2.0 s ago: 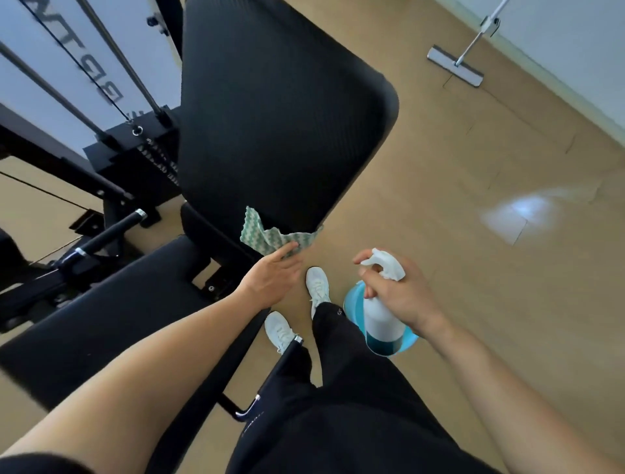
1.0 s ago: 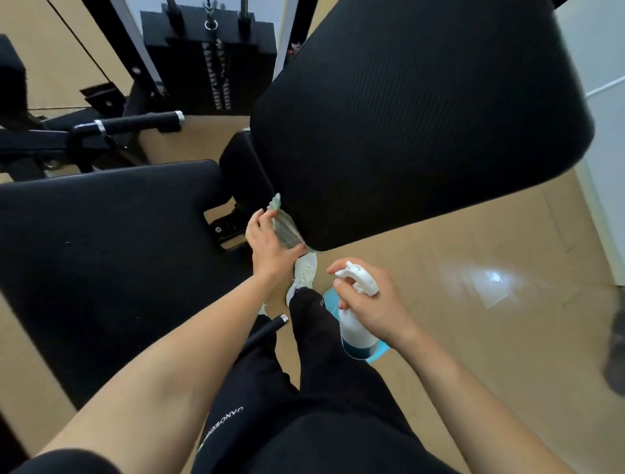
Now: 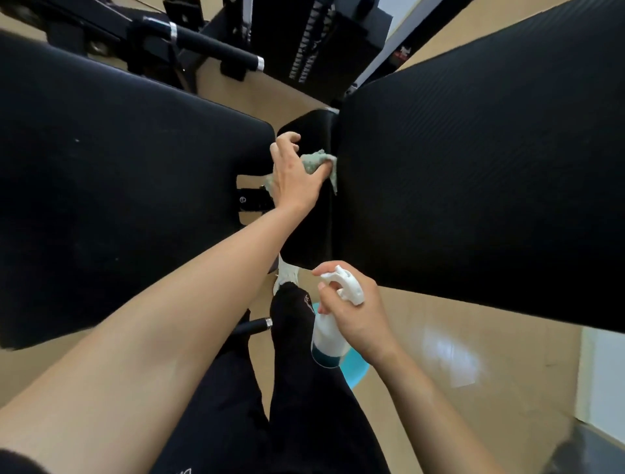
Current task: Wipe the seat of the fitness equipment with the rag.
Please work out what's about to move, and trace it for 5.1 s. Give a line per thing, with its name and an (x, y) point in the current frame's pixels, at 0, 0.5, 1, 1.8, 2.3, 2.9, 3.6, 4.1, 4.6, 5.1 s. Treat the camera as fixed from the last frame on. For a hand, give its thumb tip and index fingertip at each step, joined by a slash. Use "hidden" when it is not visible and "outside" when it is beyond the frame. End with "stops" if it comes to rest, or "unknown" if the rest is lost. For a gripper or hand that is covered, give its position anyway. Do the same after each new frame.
green rag: (314, 164) (307, 213) (317, 111) (327, 105) (281, 122) (283, 139) (295, 247) (291, 215) (300, 249) (163, 324)
white and teal spray bottle: (332, 324) (337, 322) (331, 324) (311, 298) (305, 296) (303, 295) (317, 330) (331, 341) (329, 354) (298, 374)
left hand: (328, 162)/(296, 138) (327, 228)/(287, 207) (330, 124)/(310, 100) (331, 113)/(328, 109) (285, 123)/(277, 131) (292, 138)/(272, 148) (308, 249)/(314, 251) (308, 222)/(310, 222) (308, 276)/(313, 270) (167, 336)/(169, 320)
right hand: (322, 281)/(314, 274) (323, 285)/(313, 279) (323, 292)/(315, 286) (308, 255)/(301, 248) (302, 253)/(297, 247) (303, 250)/(298, 243) (318, 288)/(312, 283) (327, 302)/(322, 297) (328, 314)/(321, 307) (260, 355)/(268, 349)

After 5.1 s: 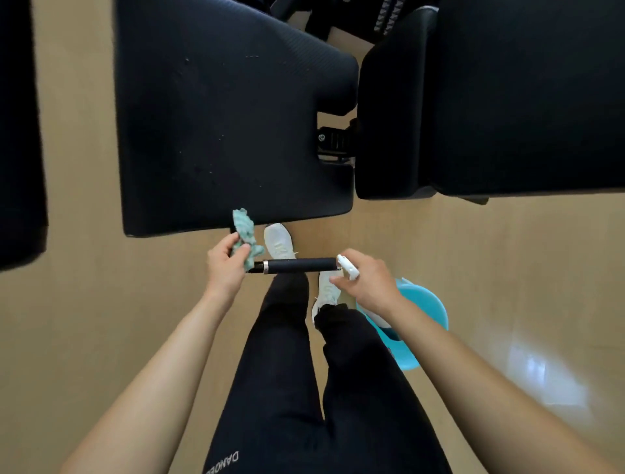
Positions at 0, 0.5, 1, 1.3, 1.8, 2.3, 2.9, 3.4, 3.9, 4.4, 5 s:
green rag: (245, 237) (249, 305) (299, 328) (341, 374) (336, 381) (300, 345) (300, 254) (352, 266) (288, 259) (332, 257) (289, 273)
white and teal spray bottle: (369, 301) (353, 330) (339, 347) (322, 350) (316, 358) (322, 358) (350, 361) (368, 356) (348, 352) (365, 354) (356, 354)
left hand: (248, 247)/(250, 234) (250, 314)/(253, 301) (295, 329)/(302, 321) (316, 329)/(326, 337) (305, 344)/(306, 356) (297, 338)/(305, 346) (292, 260)/(287, 254) (346, 266)/(339, 255) (303, 269)/(278, 259) (321, 275)/(336, 263) (263, 255)/(292, 261)
right hand: (331, 277)/(339, 272) (320, 303)/(330, 309) (309, 302)/(322, 304) (303, 297)/(317, 296) (305, 325)/(307, 308) (313, 323)/(313, 310) (339, 329)/(336, 308) (359, 324)/(359, 307) (336, 321)/(335, 301) (355, 324)/(354, 304) (346, 323)/(344, 304)

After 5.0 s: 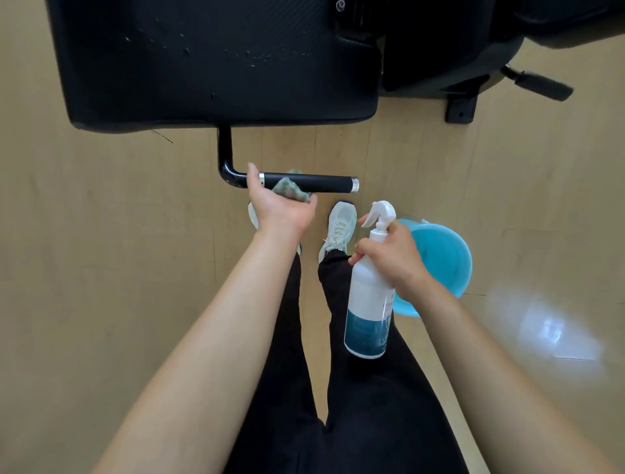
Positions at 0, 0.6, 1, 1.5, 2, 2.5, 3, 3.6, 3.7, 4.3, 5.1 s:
green rag: (290, 189) (293, 176) (299, 175) (292, 189) (302, 189) (299, 184) (352, 187) (276, 187) (281, 188) (366, 198) (302, 184)
white and teal spray bottle: (371, 288) (377, 289) (364, 288) (362, 279) (368, 275) (366, 272) (405, 278) (377, 272) (376, 271) (407, 274) (395, 271)
left hand: (257, 163)/(295, 173) (294, 158)/(293, 163) (299, 161)/(299, 164) (308, 178)/(298, 182) (324, 178)/(309, 187) (322, 166)/(312, 183) (367, 167)/(351, 188) (277, 166)/(275, 188) (282, 167)/(277, 184) (373, 180)/(367, 196) (299, 192)/(297, 162)
right hand: (361, 252)/(359, 229) (367, 254)/(366, 231) (354, 254)/(354, 231) (349, 247)/(350, 224) (355, 242)/(355, 219) (354, 241)/(353, 217) (392, 246)/(396, 222) (363, 239)/(362, 215) (363, 240)/(361, 216) (392, 243)/(394, 218) (386, 237)/(386, 213)

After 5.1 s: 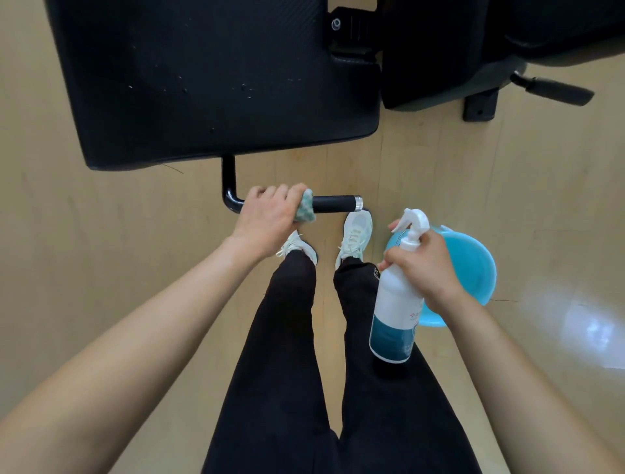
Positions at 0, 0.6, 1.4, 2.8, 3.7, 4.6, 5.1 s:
green rag: (305, 206) (331, 186) (197, 136) (221, 170) (226, 119) (278, 14) (284, 29)
white and teal spray bottle: (398, 295) (414, 266) (303, 100) (298, 112) (380, 148) (381, 107) (376, 102)
left hand: (302, 214)/(299, 185) (333, 197)/(339, 193) (212, 137)/(209, 129) (239, 166)/(227, 150) (241, 113)/(227, 102) (278, 25)/(265, 19) (269, 48)/(270, 38)
right hand: (389, 260)/(388, 236) (402, 224)/(402, 198) (267, 48)/(258, 27) (241, 83)/(237, 77) (348, 100)/(344, 80) (354, 64)/(347, 43) (351, 55)/(341, 35)

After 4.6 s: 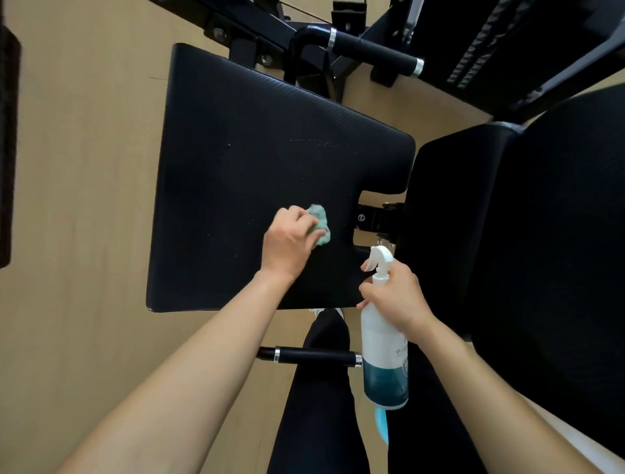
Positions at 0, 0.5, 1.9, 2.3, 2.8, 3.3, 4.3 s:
green rag: (318, 224) (321, 230) (360, 161) (364, 177) (403, 180) (380, 112) (318, 218)
white and teal spray bottle: (384, 332) (380, 333) (377, 325) (382, 319) (383, 310) (384, 318) (374, 303)
left hand: (317, 231)/(308, 226) (307, 241)/(310, 235) (340, 178)/(353, 158) (341, 182)/(356, 167) (381, 196)/(402, 189) (357, 127)/(370, 113) (288, 237)/(310, 219)
right hand: (369, 289)/(366, 274) (367, 287)/(361, 271) (375, 282)/(376, 263) (377, 278)/(380, 258) (377, 270)/(382, 248) (376, 279)/(381, 254) (360, 263)/(360, 243)

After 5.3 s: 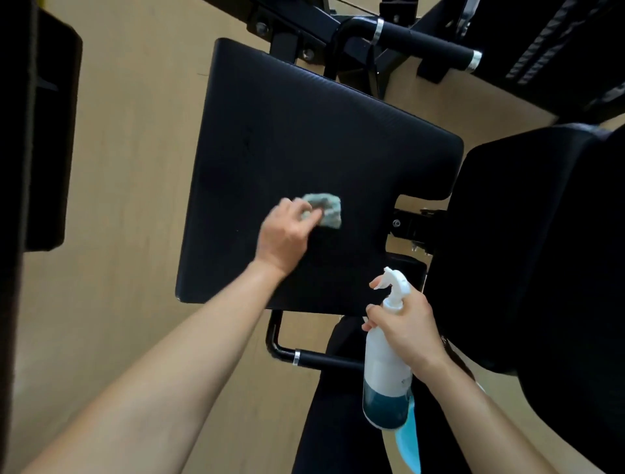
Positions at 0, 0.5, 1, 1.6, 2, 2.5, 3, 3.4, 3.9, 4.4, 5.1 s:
green rag: (324, 209) (356, 269) (246, 236) (416, 265) (394, 300) (410, 294) (301, 283) (333, 277) (200, 273) (273, 261) (250, 231)
white and teal spray bottle: (388, 357) (397, 385) (368, 414) (389, 442) (384, 442) (399, 453) (369, 428) (373, 413) (379, 393) (357, 371) (351, 345)
left hand: (302, 215)/(315, 211) (338, 276)/(347, 274) (239, 250)/(242, 243) (391, 277)/(404, 270) (366, 297)/(378, 297) (387, 301)/(402, 296) (280, 285)/(288, 277) (327, 297)/(325, 287) (196, 291)/(194, 284) (261, 276)/(261, 278) (238, 249)/(238, 244)
right hand: (374, 311)/(372, 289) (382, 339)/(378, 319) (360, 366)/(357, 350) (393, 394)/(397, 375) (388, 395)/(393, 379) (405, 403)/(410, 388) (370, 386)/(372, 366) (364, 369)/(362, 355) (350, 356)/(340, 338) (327, 339)/(315, 322) (322, 310)/(311, 294)

